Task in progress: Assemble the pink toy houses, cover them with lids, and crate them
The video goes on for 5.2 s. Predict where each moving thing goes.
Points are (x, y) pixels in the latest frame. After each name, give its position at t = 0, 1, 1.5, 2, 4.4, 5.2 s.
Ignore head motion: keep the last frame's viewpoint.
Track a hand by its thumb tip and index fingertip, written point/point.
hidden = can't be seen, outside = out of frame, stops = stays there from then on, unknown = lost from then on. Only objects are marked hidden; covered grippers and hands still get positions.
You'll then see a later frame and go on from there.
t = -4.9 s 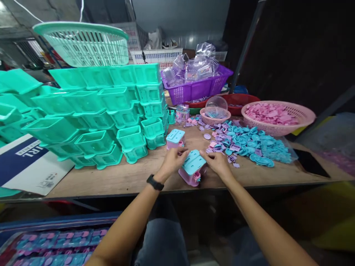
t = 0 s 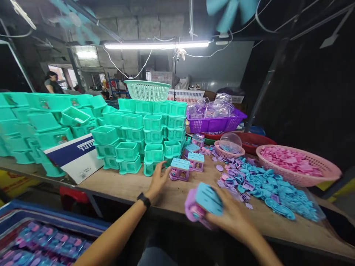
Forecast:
pink toy house with blue lid: (203, 205) hidden hidden hidden (175, 181) (175, 181)

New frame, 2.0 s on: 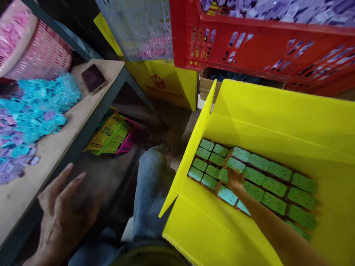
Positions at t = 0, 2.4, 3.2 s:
left hand: (105, 188)/(84, 173) outside outside
right hand: (224, 179)/(227, 174) outside outside

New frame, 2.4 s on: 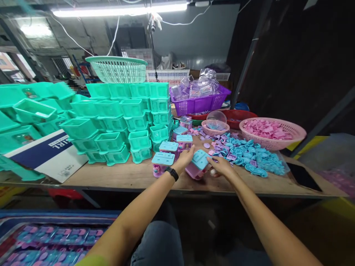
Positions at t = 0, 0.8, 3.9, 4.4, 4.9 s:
pink toy house with blue lid: (197, 164) (195, 164) hidden (195, 148) (195, 148)
pink toy house with blue lid: hidden hidden outside (200, 167) hidden
left hand: (198, 148)/(196, 151) (204, 164)/(203, 153) outside/(354, 264) (221, 183)/(208, 164) outside
right hand: (203, 158)/(205, 161) (258, 181)/(255, 184) unknown

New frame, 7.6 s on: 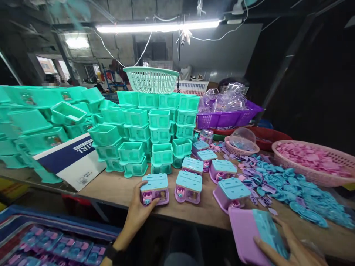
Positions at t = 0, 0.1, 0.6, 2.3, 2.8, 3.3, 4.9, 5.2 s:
pink toy house with blue lid: (154, 189) (155, 185) (152, 180) stops
pink toy house with blue lid: (257, 235) (257, 234) (247, 222) (211, 194) stops
small purple plastic piece: hidden hidden hidden hidden hidden hidden (268, 165) (244, 149)
left hand: (155, 195)/(145, 183) (153, 192)/(144, 180) (244, 207)/(235, 190) unknown
right hand: (264, 237)/(266, 213) (263, 237)/(266, 212) (249, 211)/(247, 199) (238, 216)/(244, 202) (254, 208)/(249, 198) (260, 196)/(250, 182) (270, 166)/(268, 168) (246, 149)/(244, 155)

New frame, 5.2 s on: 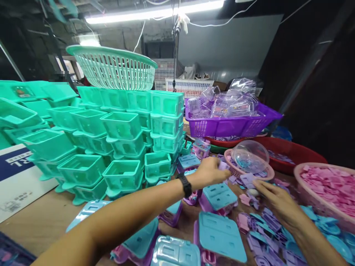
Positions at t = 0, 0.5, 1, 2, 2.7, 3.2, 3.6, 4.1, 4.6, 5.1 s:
small purple plastic piece: (224, 166) (185, 155) hidden hidden (185, 155) stops
small purple plastic piece: (248, 180) hidden hidden (196, 158) hidden hidden hidden (185, 170) stops
small purple plastic piece: hidden hidden hidden hidden hidden hidden hidden (227, 165) (213, 167) (217, 170)
left hand: (228, 173)/(222, 174) (180, 178)/(184, 174) (184, 172)/(188, 165) (200, 167)/(199, 162) (179, 187)/(190, 176) (184, 184)/(190, 180) (178, 183)/(190, 176) (230, 211)/(219, 188) (205, 186)/(208, 168) (205, 185)/(214, 178)
right hand: (250, 182)/(248, 187) (182, 153)/(191, 156) (183, 154)/(188, 156) (199, 163)/(194, 167) (188, 168)/(186, 171) (188, 170)/(186, 170) (215, 167)/(217, 167) (226, 169)/(225, 165) (214, 171)/(211, 169) (217, 174)/(211, 171)

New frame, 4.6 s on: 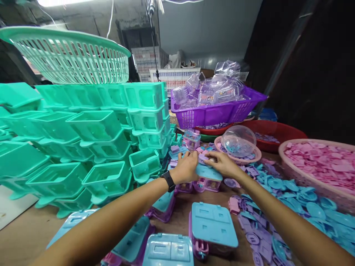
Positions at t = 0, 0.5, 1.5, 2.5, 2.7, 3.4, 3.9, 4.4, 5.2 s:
small purple plastic piece: hidden hidden hidden hidden hidden hidden hidden (261, 223) (205, 207)
left hand: (196, 177)/(198, 158) (196, 176)/(204, 168) (198, 175)/(202, 164) (135, 200)/(153, 184) (134, 204)/(155, 184) (139, 196)/(154, 183) (142, 194)/(152, 182) (185, 222)/(202, 209) (198, 211)/(201, 210)
right hand: (203, 161)/(201, 159) (207, 164)/(202, 161) (192, 151)/(194, 151) (156, 178)/(158, 184) (159, 181)/(159, 185) (258, 206)/(250, 206) (284, 219)/(274, 210) (261, 224)/(250, 222) (208, 213)/(205, 206)

